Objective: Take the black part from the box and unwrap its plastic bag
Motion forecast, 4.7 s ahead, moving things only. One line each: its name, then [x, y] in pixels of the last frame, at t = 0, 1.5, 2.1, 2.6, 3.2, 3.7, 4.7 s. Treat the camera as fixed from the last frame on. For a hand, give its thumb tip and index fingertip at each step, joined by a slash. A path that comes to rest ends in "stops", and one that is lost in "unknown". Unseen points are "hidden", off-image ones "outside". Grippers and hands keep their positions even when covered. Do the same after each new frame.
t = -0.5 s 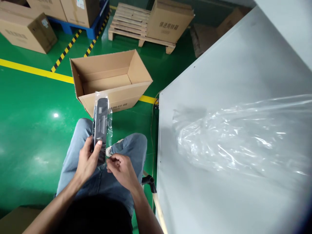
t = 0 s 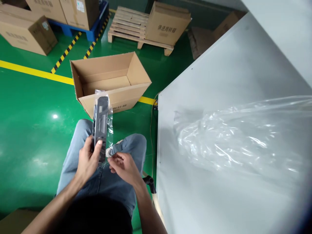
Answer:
long black plastic part: [101, 129] [116, 155] [119, 158] [114, 164] [97, 148] [86, 147] [93, 160]
small clear plastic bag: [104, 130] [122, 157] [127, 165] [126, 163] [110, 141] [95, 141] [111, 157]
left hand: [101, 140]/[100, 140] [112, 162]/[111, 161] [112, 160]/[113, 158] [117, 164]/[119, 165] [98, 141]/[106, 144] [83, 130]/[98, 134] [99, 146]/[99, 145]
right hand: [108, 157]/[111, 163] [138, 131]/[136, 133] [157, 141]/[151, 143] [158, 141]/[154, 146] [131, 149]/[128, 138] [115, 167]/[120, 172] [140, 176]/[136, 166]

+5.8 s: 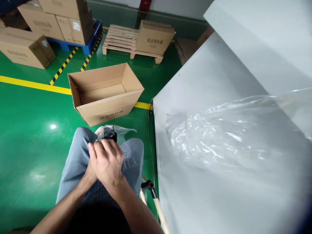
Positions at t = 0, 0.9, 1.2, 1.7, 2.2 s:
long black plastic part: [108, 138] [118, 157] [98, 146] [86, 140] [88, 141]
small clear plastic bag: [116, 136] [124, 161] [105, 133] [81, 128] [89, 133]
left hand: [111, 147]/[111, 148] [111, 167]/[110, 165] [103, 141]/[101, 138] [88, 134]/[85, 133] [90, 133]/[85, 134]
right hand: [93, 142]/[94, 149] [130, 127]/[132, 138] [131, 115]/[128, 114] [113, 159]/[117, 158] [113, 165]/[109, 169]

